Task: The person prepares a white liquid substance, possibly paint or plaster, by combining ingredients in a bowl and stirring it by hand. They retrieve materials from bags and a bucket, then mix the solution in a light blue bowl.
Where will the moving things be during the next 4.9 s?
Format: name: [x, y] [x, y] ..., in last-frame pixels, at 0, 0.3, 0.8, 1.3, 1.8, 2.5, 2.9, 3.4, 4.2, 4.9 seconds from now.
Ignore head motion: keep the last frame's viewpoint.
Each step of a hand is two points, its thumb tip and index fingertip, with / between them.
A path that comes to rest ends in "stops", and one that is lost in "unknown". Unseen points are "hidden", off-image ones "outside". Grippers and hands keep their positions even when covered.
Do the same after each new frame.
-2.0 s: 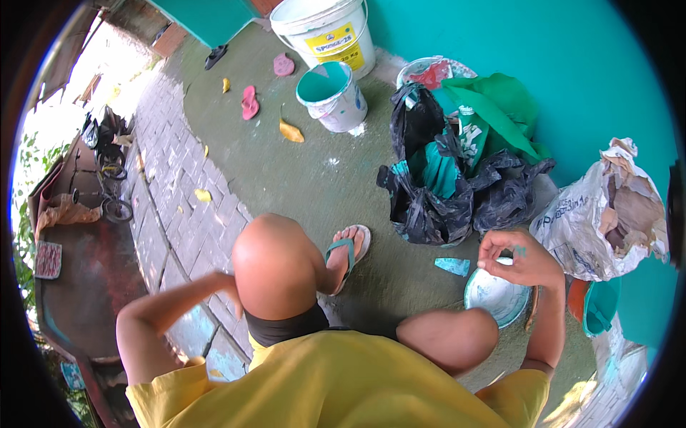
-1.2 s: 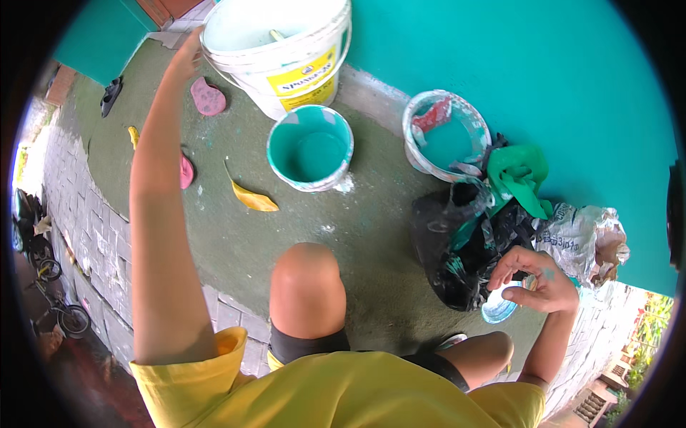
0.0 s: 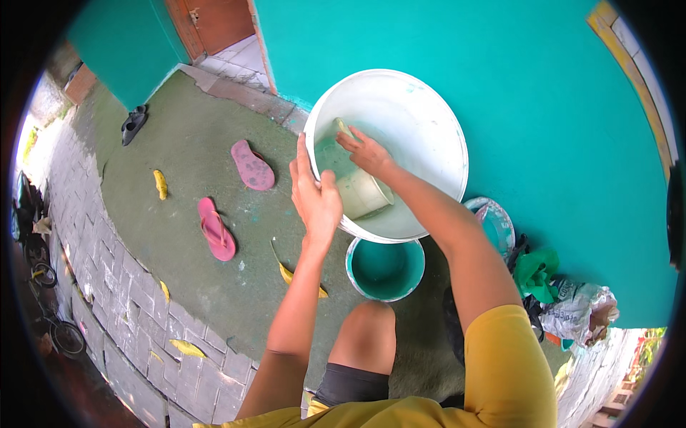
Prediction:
large white bucket with yellow label: [388, 153] [394, 153] [377, 143] [302, 144] [356, 153] [333, 143] stops
cream plastic water dipper: [362, 190] [371, 184] [409, 155] [593, 303] [543, 378] [530, 375] stops
left hand: [325, 172]/[299, 135] [341, 170]/[314, 130] [319, 142]/[299, 117] [253, 123]/[259, 124] [400, 231]/[379, 199] [488, 340]/[507, 327] [486, 343]/[500, 331] stops
right hand: [362, 158]/[356, 154] [385, 167]/[389, 166] [406, 157]/[419, 161] [550, 210]/[529, 210] [540, 414]/[540, 406] [512, 394]/[513, 392] stops

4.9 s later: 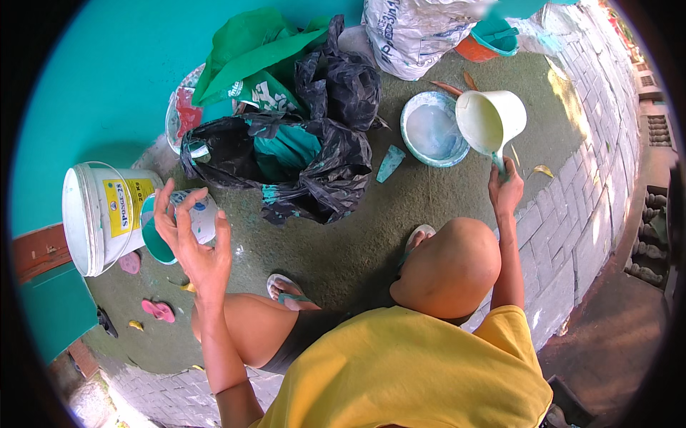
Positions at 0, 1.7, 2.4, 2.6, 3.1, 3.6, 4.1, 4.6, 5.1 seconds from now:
cream plastic water dipper: [490, 121] [42, 261] [74, 251] hidden hidden hidden hidden hidden hidden
black plastic bag with teal contents: [285, 166] [285, 166] [285, 166] [285, 166] [299, 169] [284, 178] [293, 169] stops
white printed paper sack: [418, 30] [418, 30] [418, 30] [418, 30] [418, 30] [418, 30] [418, 30] outside [431, 6]
left hand: [215, 217]/[202, 194] [288, 244]/[287, 241] [275, 265]/[269, 262] [277, 251]/[269, 251] [316, 114]/[306, 102] [297, 127]/[300, 94] outside [398, 37]/outside [389, 47]/outside
right hand: [497, 166]/[502, 158] [73, 205]/[71, 179] [38, 230]/[34, 214] [79, 193]/[73, 161] [352, 121]/[354, 115] [376, 178]/[373, 166] outside [476, 10]/outside [425, 46]/[418, 38]

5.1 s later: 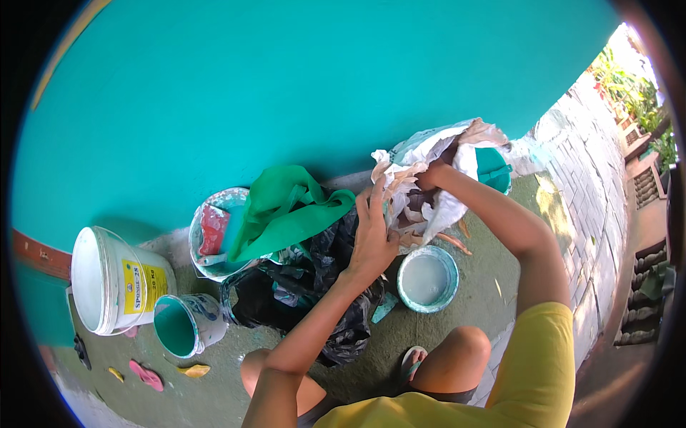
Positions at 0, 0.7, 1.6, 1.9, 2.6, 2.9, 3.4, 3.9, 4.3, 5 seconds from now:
black plastic bag of powder: [334, 241] [334, 241] [358, 238] [346, 237] [355, 248] [386, 239] [475, 307] [540, 340] [510, 302] [506, 301]
white printed paper sack: [431, 177] [432, 178] [428, 156] [429, 168] stops
clear plastic tray: hidden hidden hidden [442, 132] [560, 226] [509, 291] [497, 301] [577, 333] [541, 320] [514, 301]
left hand: [390, 230]/[382, 177] [394, 227]/[384, 174] [355, 242]/[342, 237] [345, 258]/[322, 256] [342, 245]/[346, 227] [356, 232]/[347, 200] [504, 383]/[550, 278] [561, 334]/[578, 285] [525, 298]/[532, 272] [519, 301]/[530, 279]
right hand: [422, 204]/[417, 190] [415, 169]/[421, 164] [443, 149]/[452, 137] [438, 147]/[455, 120] [556, 275]/[566, 265] [502, 316]/[506, 317] [489, 329]/[496, 329] [554, 366]/[562, 363] [527, 353]/[538, 350] [506, 317]/[523, 306]

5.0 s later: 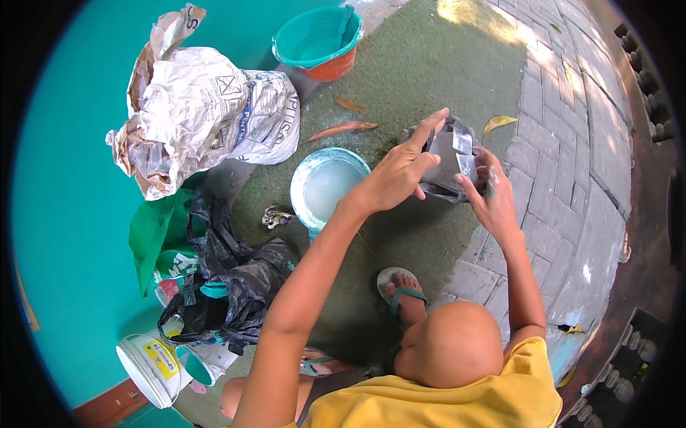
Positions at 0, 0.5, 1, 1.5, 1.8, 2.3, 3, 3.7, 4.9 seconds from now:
clear plastic tray: [456, 152] [445, 149] [455, 156] [458, 150] [457, 146] [452, 157] [478, 162] [510, 163] [482, 150]
left hand: [431, 156]/[438, 110] [418, 180]/[372, 141] [433, 165]/[405, 168] [435, 178]/[432, 175] [423, 179]/[422, 171] [430, 182]/[413, 163] [417, 216]/[414, 208] [337, 230]/[337, 227] [340, 231]/[338, 227]
right hand: [458, 182]/[478, 150] [460, 157]/[449, 126] [454, 154]/[458, 131] [459, 150]/[463, 119] [464, 147]/[458, 123] [457, 153]/[455, 141] [483, 145]/[485, 131] [529, 170]/[533, 161] [513, 154]/[505, 143]

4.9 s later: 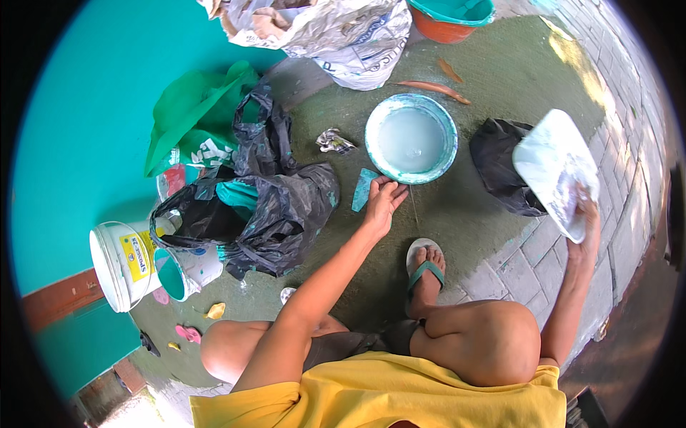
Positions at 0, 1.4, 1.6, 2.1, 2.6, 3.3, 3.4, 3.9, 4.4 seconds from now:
black plastic bag of powder: [502, 163] [502, 163] [502, 163] [502, 163] [502, 163] [519, 162] [514, 158] [512, 163] [519, 163]
clear plastic tray: [557, 173] [444, 130] [437, 131] [430, 129] [590, 227] [518, 161] [516, 154] [515, 158] [533, 178]
left hand: [394, 184]/[391, 179] [394, 184]/[393, 172] [394, 186]/[393, 172] [392, 188]/[391, 174] [460, 209]/[448, 189] [503, 163]/[499, 145] [490, 160]/[485, 142] [480, 173]/[477, 169] [485, 169]/[477, 174]
right hand: [582, 191]/[576, 179] [470, 138]/[466, 109] [465, 144]/[457, 119] [466, 145]/[452, 126] [610, 242]/[620, 234] [531, 171]/[530, 144] [529, 165]/[529, 137] [529, 169]/[533, 146] [533, 185]/[533, 171]

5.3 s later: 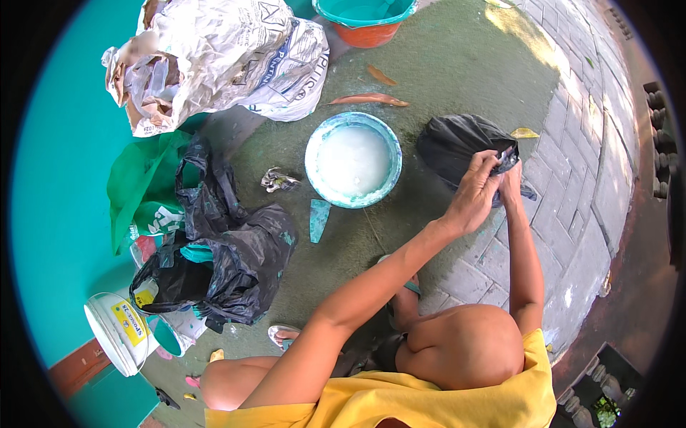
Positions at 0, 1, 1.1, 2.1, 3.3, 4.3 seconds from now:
black plastic bag of powder: [461, 150] [453, 170] stops
clear plastic tray: [506, 157] [531, 173] [524, 170] [363, 148] [497, 170] [497, 170]
small teal scraper: [318, 219] [318, 219] [318, 219] [318, 219] [318, 219] [375, 125]
left hand: [497, 172]/[501, 165] [390, 200]/[391, 185] [382, 206]/[382, 194] [331, 209]/[332, 197] [277, 194]/[275, 180] [322, 204]/[320, 193]
right hand: [496, 158]/[497, 150] [553, 190]/[555, 176] [549, 184]/[551, 170] [405, 162]/[380, 152] [337, 244]/[324, 239] [374, 125]/[371, 113]

